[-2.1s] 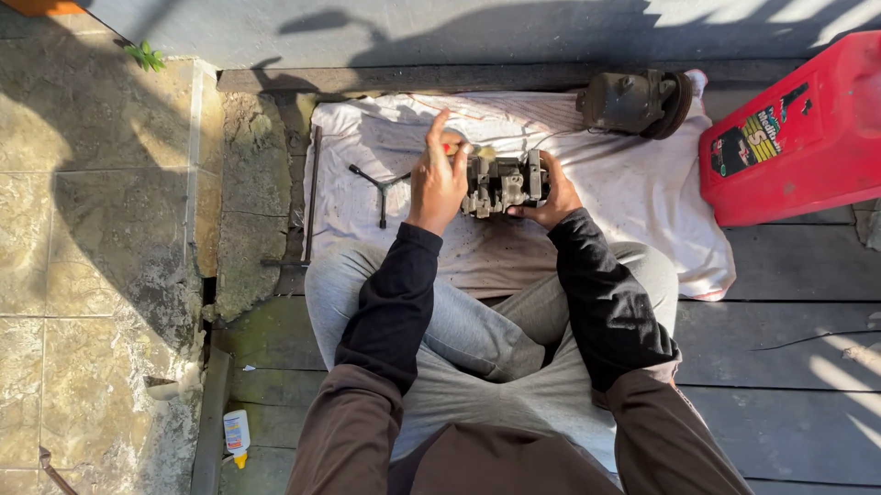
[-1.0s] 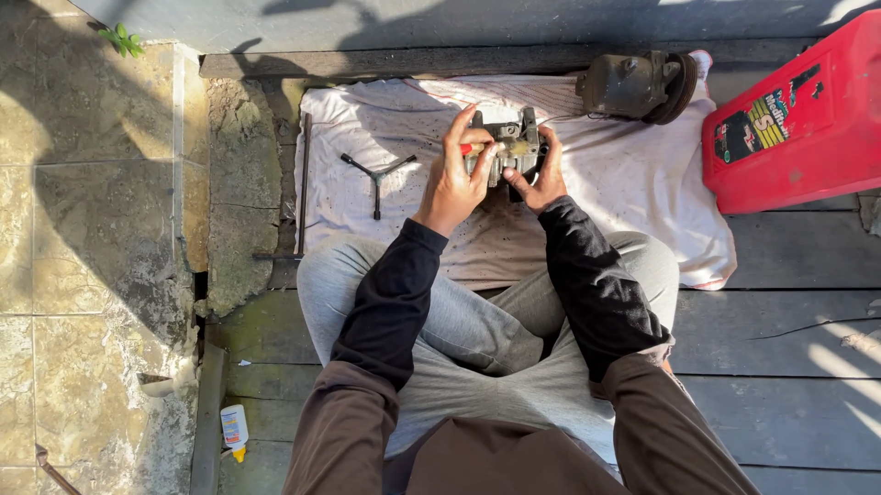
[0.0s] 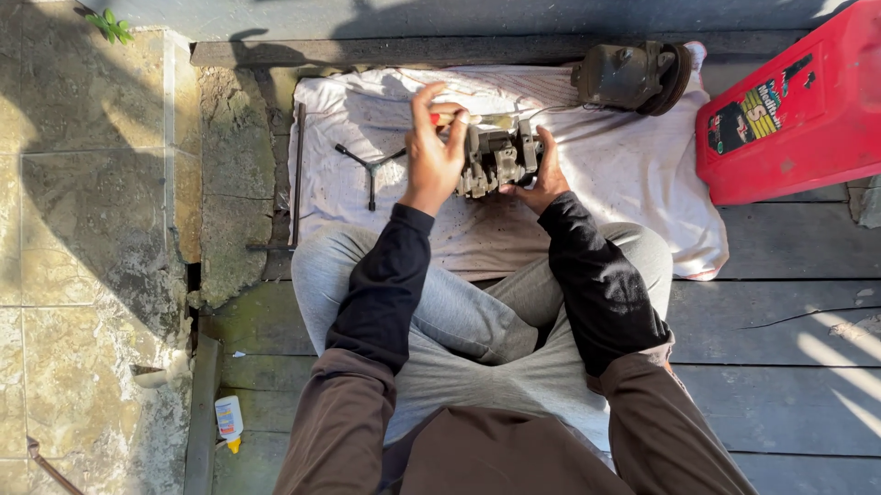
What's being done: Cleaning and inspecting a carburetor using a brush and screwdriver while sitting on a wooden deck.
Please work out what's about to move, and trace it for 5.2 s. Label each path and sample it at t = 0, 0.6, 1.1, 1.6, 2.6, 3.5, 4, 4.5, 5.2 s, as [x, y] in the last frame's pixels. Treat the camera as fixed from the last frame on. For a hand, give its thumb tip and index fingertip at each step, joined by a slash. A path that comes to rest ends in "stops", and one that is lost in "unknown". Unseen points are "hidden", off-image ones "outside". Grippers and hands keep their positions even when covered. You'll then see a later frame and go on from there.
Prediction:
grey metal carburetor body: [496, 158] [497, 138] [492, 134] [491, 129] stops
small red-handled brush: [458, 120] [462, 143] [445, 139] [446, 151] [456, 151] [453, 138] [451, 151] [446, 143] [430, 141]
left hand: [458, 114]/[442, 84] [456, 148]/[456, 145] [438, 160]/[445, 156] [441, 158]/[435, 151] [450, 153]/[453, 147] [448, 156]/[453, 146] [443, 158]/[451, 152] [435, 146]/[425, 137] [420, 138]/[411, 129]
right hand: [494, 186]/[538, 121] [490, 163]/[525, 100] [489, 154]/[522, 94] [492, 145]/[524, 91] [487, 142]/[520, 92] [491, 140]/[522, 88] [490, 136]/[523, 84] [490, 140]/[523, 83] [488, 147]/[522, 88]

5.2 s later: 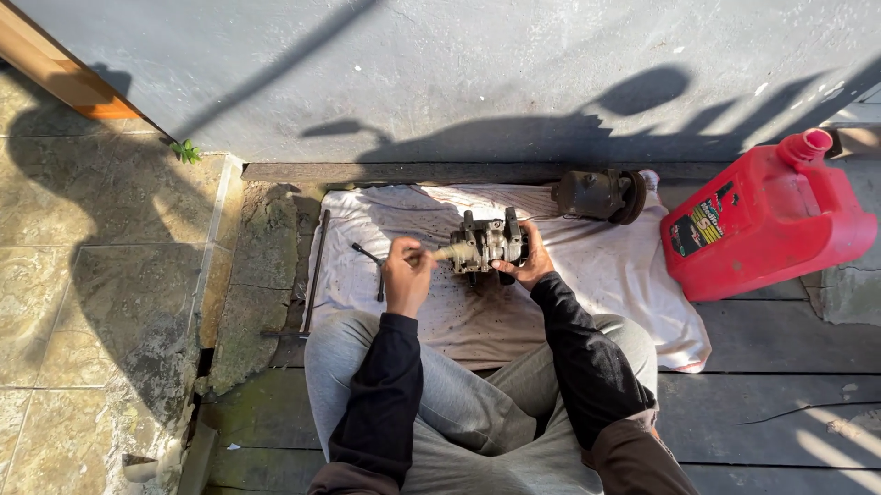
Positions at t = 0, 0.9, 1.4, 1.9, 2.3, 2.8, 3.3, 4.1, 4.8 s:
small red-handled brush: [435, 256] [453, 259] [434, 238] [455, 254] [445, 245] [460, 243] [462, 244] [471, 263] [462, 233]
left hand: [427, 253]/[420, 246] [445, 253]/[438, 250] [425, 242]/[422, 241] [450, 253]/[447, 251] [444, 247]/[430, 228] [461, 246]/[458, 240] [459, 246]/[459, 248] [470, 266]/[467, 267] [460, 246]/[458, 253]
right hand: [485, 262]/[511, 216] [486, 247]/[513, 206] [491, 241]/[514, 203] [489, 244]/[510, 205] [503, 233]/[516, 205] stops

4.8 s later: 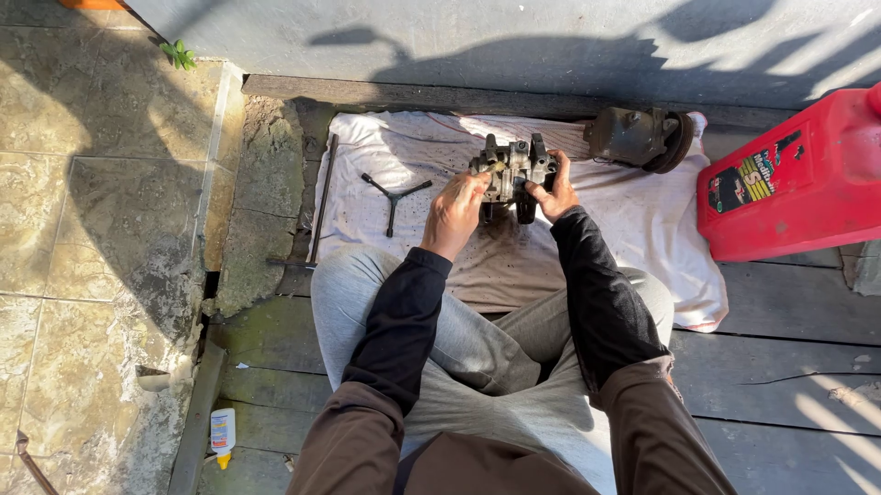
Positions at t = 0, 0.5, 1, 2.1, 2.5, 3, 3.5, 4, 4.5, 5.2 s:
small red-handled brush: [487, 173] [470, 171] [463, 173] [450, 163] [452, 161] [449, 171] [470, 166] [461, 175] [470, 180] [451, 165]
left hand: [484, 187]/[481, 195] [467, 183]/[461, 190] [460, 181]/[453, 186] [444, 169]/[448, 168] [449, 163]/[448, 160] [443, 167]/[443, 163] [463, 185]/[476, 173] [454, 177]/[459, 170] [459, 177]/[461, 171] [442, 169]/[448, 161]

